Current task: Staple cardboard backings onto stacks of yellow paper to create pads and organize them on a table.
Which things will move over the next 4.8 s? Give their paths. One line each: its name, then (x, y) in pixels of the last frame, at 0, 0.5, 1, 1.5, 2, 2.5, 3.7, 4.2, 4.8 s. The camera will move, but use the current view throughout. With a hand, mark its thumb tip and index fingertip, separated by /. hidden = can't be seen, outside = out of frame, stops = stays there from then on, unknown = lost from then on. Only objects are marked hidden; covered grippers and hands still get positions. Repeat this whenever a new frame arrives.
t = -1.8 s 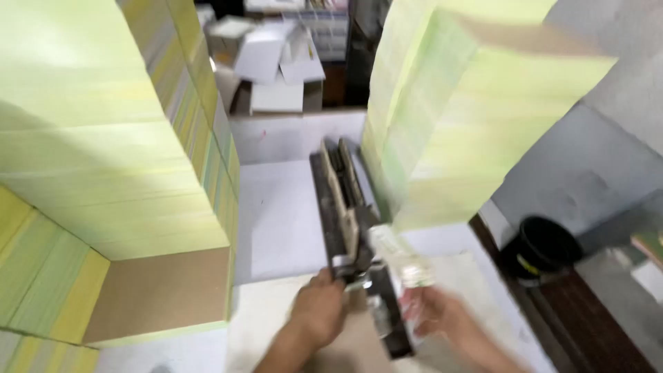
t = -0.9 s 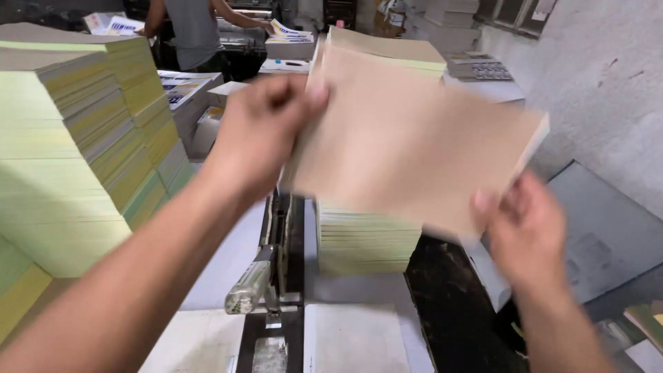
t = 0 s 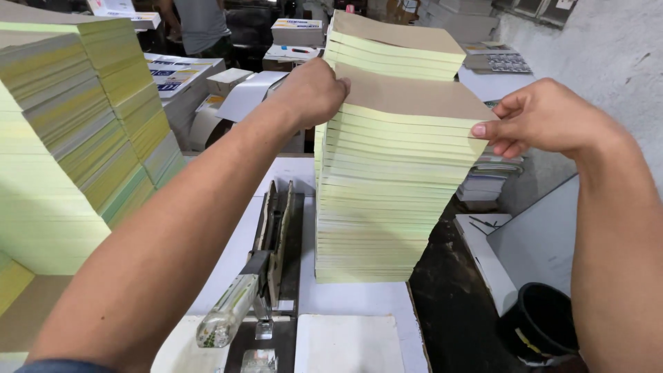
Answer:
cardboard-backed yellow paper pad: (412, 100) (413, 87) hidden hidden hidden hidden hidden (329, 83) (329, 83)
cardboard-backed yellow paper pad: (31, 311) (31, 311) (31, 311) (31, 311) outside outside outside (20, 301) (18, 299)
left hand: (349, 81)/(327, 103) (341, 77)/(336, 87) (109, 251)/(107, 231) (71, 352)/(77, 330) (66, 337)/(72, 322) (63, 338)/(64, 323) (48, 320)/(53, 290) (71, 309)/(78, 302) (69, 309)/(74, 310)
right hand: (475, 133)/(490, 128) (471, 134)/(490, 124) (504, 302)/(496, 291) outside/(228, 363) (152, 327)/(152, 320) (152, 326)/(151, 317) (85, 338)/(79, 300) (75, 351)/(88, 302) (72, 355)/(75, 302)

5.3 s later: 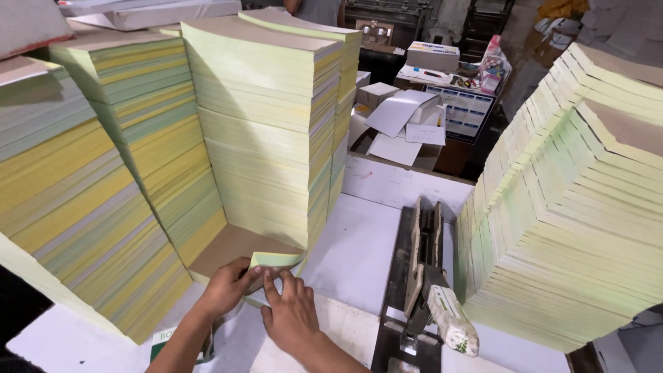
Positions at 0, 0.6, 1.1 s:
right hand: (264, 311)/(268, 274) (260, 304)/(274, 273) (283, 254)/(271, 267)

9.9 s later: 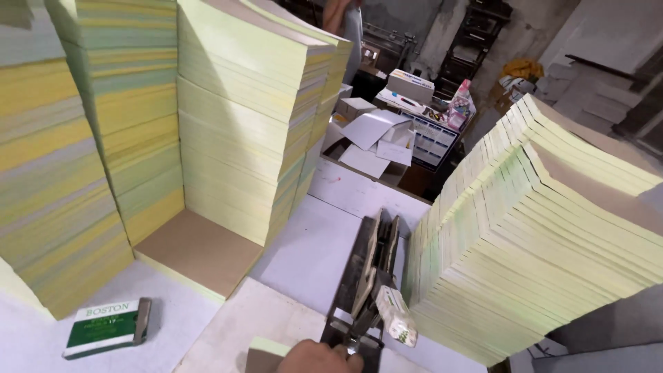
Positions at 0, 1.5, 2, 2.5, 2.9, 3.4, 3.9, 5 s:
cardboard-backed yellow paper pad: (271, 356) hidden outside outside outside (346, 370) (344, 363) (352, 360)

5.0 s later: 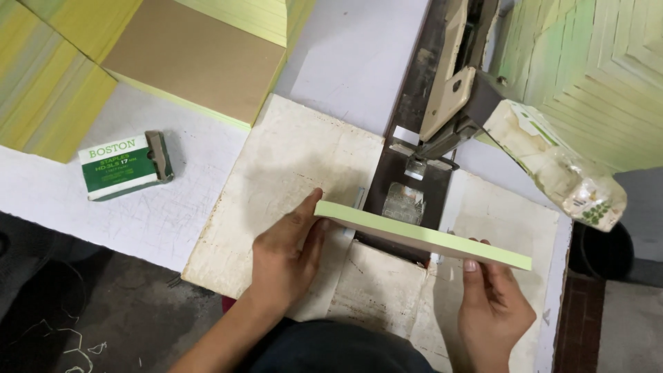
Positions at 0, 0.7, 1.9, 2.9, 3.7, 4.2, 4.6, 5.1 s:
cardboard-backed yellow paper pad: (420, 238) (427, 245) (406, 231) (396, 215) (393, 219) (401, 217) stops
heavy-duty stapler with taped lever: (526, 137) (526, 137) (526, 137) (526, 137) (526, 137) (526, 137) (526, 137) (526, 154)
left hand: (322, 223)/(316, 187) (332, 217)/(332, 204) (413, 214)/(424, 187) (417, 197)/(430, 176) (407, 207)/(426, 178) (407, 198)/(420, 166) (414, 202)/(427, 168) (414, 202)/(418, 171)
right hand: (470, 262)/(480, 244) (480, 290)/(488, 283) (392, 306)/(391, 306) (384, 310)/(379, 291) (433, 218)/(446, 194) (436, 185)/(439, 165) (446, 187)/(449, 170) (552, 171)/(544, 185)

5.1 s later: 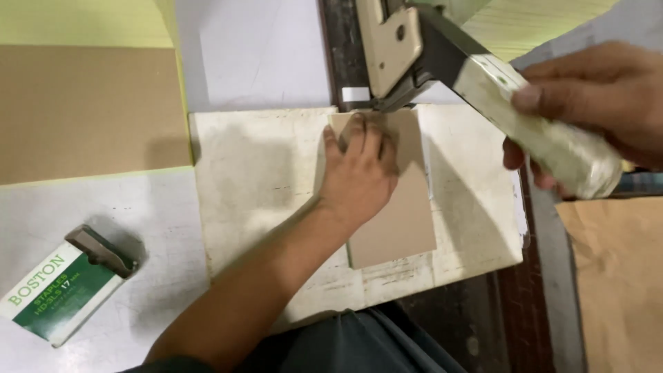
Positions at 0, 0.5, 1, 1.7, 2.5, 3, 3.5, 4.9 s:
cardboard-backed yellow paper pad: (385, 190) (385, 184) (391, 179) (387, 201) (416, 188) (426, 189) (433, 191) (415, 181)
heavy-duty stapler with taped lever: (502, 98) (465, 107) (458, 109) (503, 110) (513, 92) (513, 92) (513, 92) (522, 85)
left hand: (388, 169)/(380, 136) (385, 174)/(380, 146) (391, 168)/(390, 132) (386, 175)/(382, 148) (381, 174)/(375, 175) (387, 177)/(381, 178) (406, 219)/(398, 173) (400, 268)/(409, 224)
right hand: (518, 101)/(505, 111) (463, 144)/(477, 142) (452, 146)/(471, 152) (496, 109)/(470, 140) (449, 170)/(452, 148) (456, 173)/(459, 149) (521, 148)/(513, 126) (515, 107)/(474, 126)

